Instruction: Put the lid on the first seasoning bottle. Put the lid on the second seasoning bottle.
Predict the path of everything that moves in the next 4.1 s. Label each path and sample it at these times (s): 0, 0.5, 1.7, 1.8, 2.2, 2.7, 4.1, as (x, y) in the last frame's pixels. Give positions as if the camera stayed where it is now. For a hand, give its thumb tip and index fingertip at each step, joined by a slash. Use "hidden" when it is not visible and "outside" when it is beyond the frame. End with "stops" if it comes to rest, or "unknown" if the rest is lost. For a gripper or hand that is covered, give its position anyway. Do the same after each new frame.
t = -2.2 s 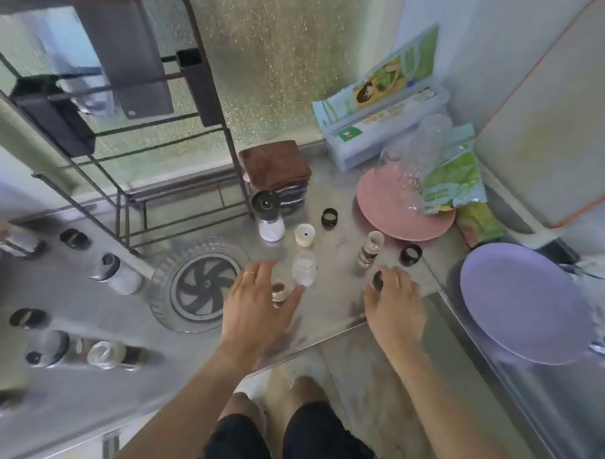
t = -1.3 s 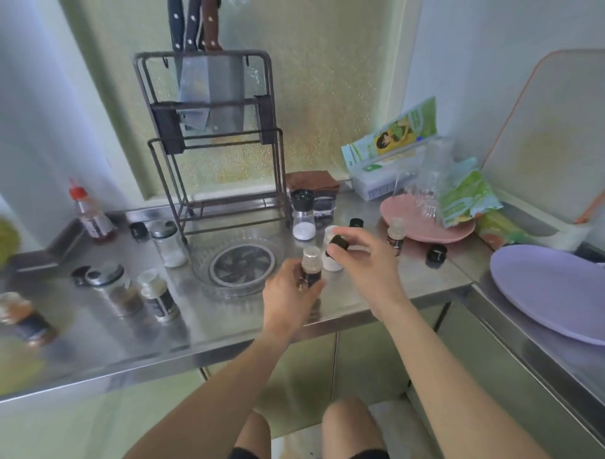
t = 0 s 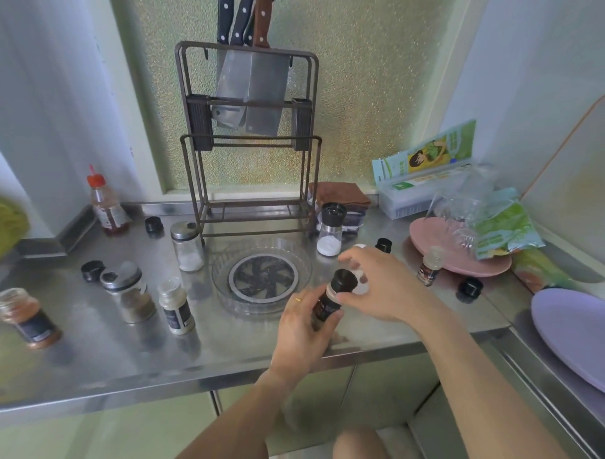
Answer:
black bottle lid: (344, 281) (344, 283) (351, 293) (350, 291) (343, 288) (335, 281) (332, 277)
left hand: (341, 310)/(333, 286) (339, 313)/(335, 286) (340, 319)/(337, 300) (341, 318)/(338, 299) (343, 319)/(335, 302) (335, 312)/(328, 297) (375, 281)/(352, 259)
right hand: (335, 292)/(337, 259) (347, 297)/(332, 274) (344, 304)/(343, 282) (340, 301)/(345, 279) (333, 301)/(338, 279) (334, 304)/(343, 271) (370, 248)/(358, 238)

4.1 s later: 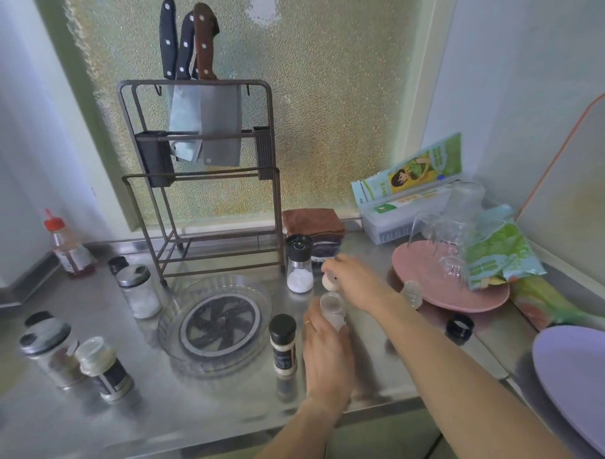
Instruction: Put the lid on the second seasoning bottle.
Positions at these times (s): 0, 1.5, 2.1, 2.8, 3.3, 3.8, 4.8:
black-labeled bottle of pale seasoning: (285, 356) (285, 356) (285, 356) (285, 356) (285, 356) (285, 356) (279, 337)
clear bottle of white seasoning: (332, 311) (362, 350) (362, 351) (360, 354) (358, 352) (357, 349) (322, 337)
cream bottle lid: (330, 281) (376, 328) (373, 330) (370, 336) (368, 329) (361, 325) (325, 309)
left hand: (342, 326)/(316, 300) (373, 362)/(359, 326) (372, 362)/(358, 327) (373, 362)/(358, 328) (372, 362)/(355, 327) (370, 359)/(351, 327) (288, 335)/(273, 317)
right hand: (340, 285)/(327, 272) (390, 343)/(361, 322) (367, 332)/(382, 323) (354, 330)/(366, 300) (360, 345)/(365, 317) (352, 334)/(367, 319) (312, 333)/(334, 307)

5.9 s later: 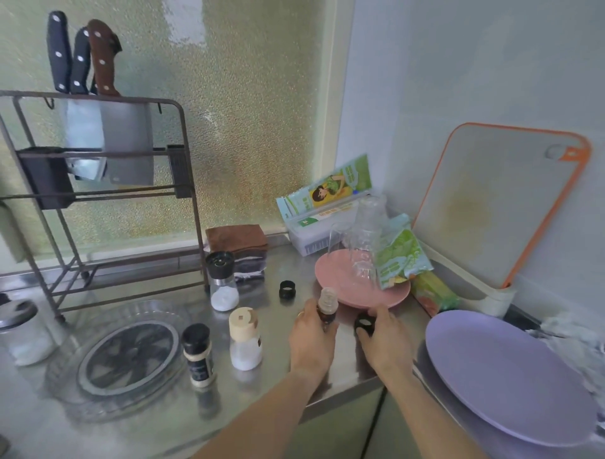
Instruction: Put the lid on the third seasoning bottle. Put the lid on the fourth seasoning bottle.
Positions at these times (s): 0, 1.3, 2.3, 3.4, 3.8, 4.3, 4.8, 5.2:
dark-labeled bottle of beige seasoning: (327, 309) outside (68, 453) (122, 450) (261, 368) (271, 355) stops
black bottle lid: (365, 325) (100, 408) (90, 424) (144, 392) (271, 342) (278, 327) stops
black bottle lid: (287, 290) (287, 290) (287, 290) (287, 290) (287, 290) (287, 290) (284, 293) (269, 253)
left hand: (333, 323)/(321, 311) (46, 455)/outside (67, 452)/(101, 430) (120, 449)/(148, 419) (171, 423)/(170, 413) (175, 401)/(174, 392) (175, 307)/(174, 295) (93, 326)/(94, 296)
right hand: (358, 328)/(370, 314) (124, 425)/(99, 387) (77, 452)/(91, 398) (120, 443)/(135, 407) (256, 364)/(266, 348) (280, 368)/(283, 328) (283, 297)/(271, 281) (252, 268)/(249, 258)

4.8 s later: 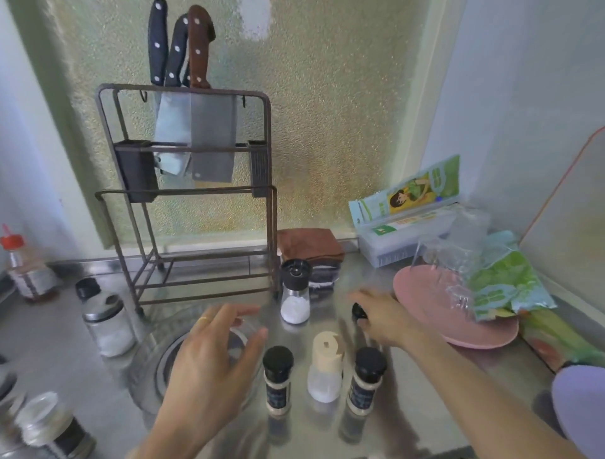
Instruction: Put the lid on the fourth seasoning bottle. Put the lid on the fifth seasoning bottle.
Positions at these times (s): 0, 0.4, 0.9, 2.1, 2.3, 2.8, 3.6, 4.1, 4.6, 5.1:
black-labeled bottle of white powder: (55, 428) (55, 428) (55, 428) (96, 450) (94, 455) (96, 455) outside (133, 450) (135, 458) (135, 458)
black bottle lid: (359, 311) (345, 270) (64, 378) (87, 441) (90, 447) (88, 456) (102, 442) (123, 423) (130, 420) (130, 420)
left hand: (263, 331)/(262, 316) (182, 347)/(182, 310) (50, 441)/outside outside/(88, 422) outside/(87, 428) outside/(85, 429) outside/(88, 437) outside/(101, 432) outside outside
right hand: (362, 319)/(347, 298) (333, 284)/(331, 273) (50, 406)/(55, 369) outside/(119, 421) outside/(115, 433) outside/(107, 436) outside/(97, 446) (92, 457)/(99, 409) outside/(40, 391) outside

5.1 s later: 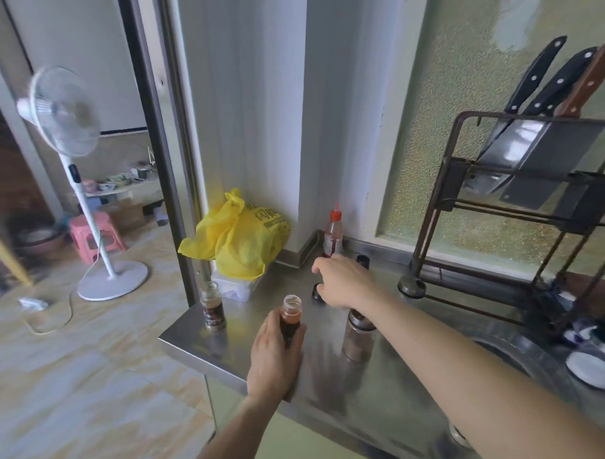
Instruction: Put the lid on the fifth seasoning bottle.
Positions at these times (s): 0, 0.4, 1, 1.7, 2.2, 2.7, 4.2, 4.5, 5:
bottle of orange seasoning: (290, 318) (283, 315) (317, 323) (479, 373) (478, 376) (468, 375) (441, 369) (434, 367) (429, 375)
black bottle lid: (319, 293) (331, 286) (361, 267) (526, 351) (522, 354) (517, 356) (501, 360) (488, 356) (477, 360)
left hand: (302, 327)/(288, 320) (296, 322)/(280, 309) (331, 333)/(322, 309) (467, 350)/(500, 380) (469, 348)/(505, 392) (467, 349)/(499, 388) (467, 375)/(459, 359) (460, 376)/(451, 358) (470, 398)/(438, 368)
right hand: (324, 284)/(316, 268) (323, 305)/(313, 294) (341, 284)/(357, 270) (533, 372)/(512, 336) (529, 380)/(511, 348) (515, 383)/(502, 347) (506, 360)/(495, 350) (497, 361)/(484, 339) (469, 351)/(474, 355)

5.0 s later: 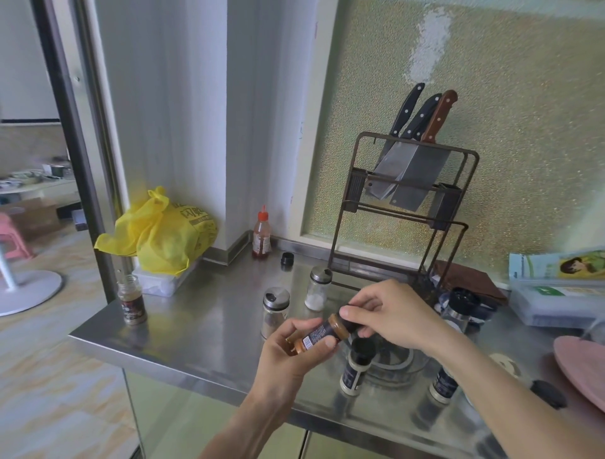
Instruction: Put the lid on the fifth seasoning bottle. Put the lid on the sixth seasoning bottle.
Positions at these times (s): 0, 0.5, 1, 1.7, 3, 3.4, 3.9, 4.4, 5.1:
black bottle lid: (351, 320) (335, 320) (335, 322) (335, 322) (335, 322) (335, 322) hidden hidden hidden
bottle of brown seasoning: (131, 300) (131, 300) (131, 300) (226, 272) (272, 244) (361, 255) (405, 304) (406, 311) (397, 311)
black bottle lid: (287, 259) (287, 259) (287, 259) hidden (293, 216) (383, 228) (436, 278) (435, 286) (427, 290)
left hand: (337, 344)/(322, 328) (327, 347)/(325, 330) (168, 296)/(146, 285) (235, 279)/(222, 274) (283, 253)/(276, 242) (374, 268)/(368, 251) (425, 315)/(421, 290) (426, 323)/(421, 296) (415, 324)/(411, 299)
right hand: (339, 310)/(344, 314) (330, 326)/(327, 305) (317, 322)/(313, 292) (261, 263)/(266, 250) (289, 224)/(298, 212) (389, 243)/(374, 216) (426, 285)/(424, 268) (431, 292)/(425, 277) (426, 303)/(411, 273)

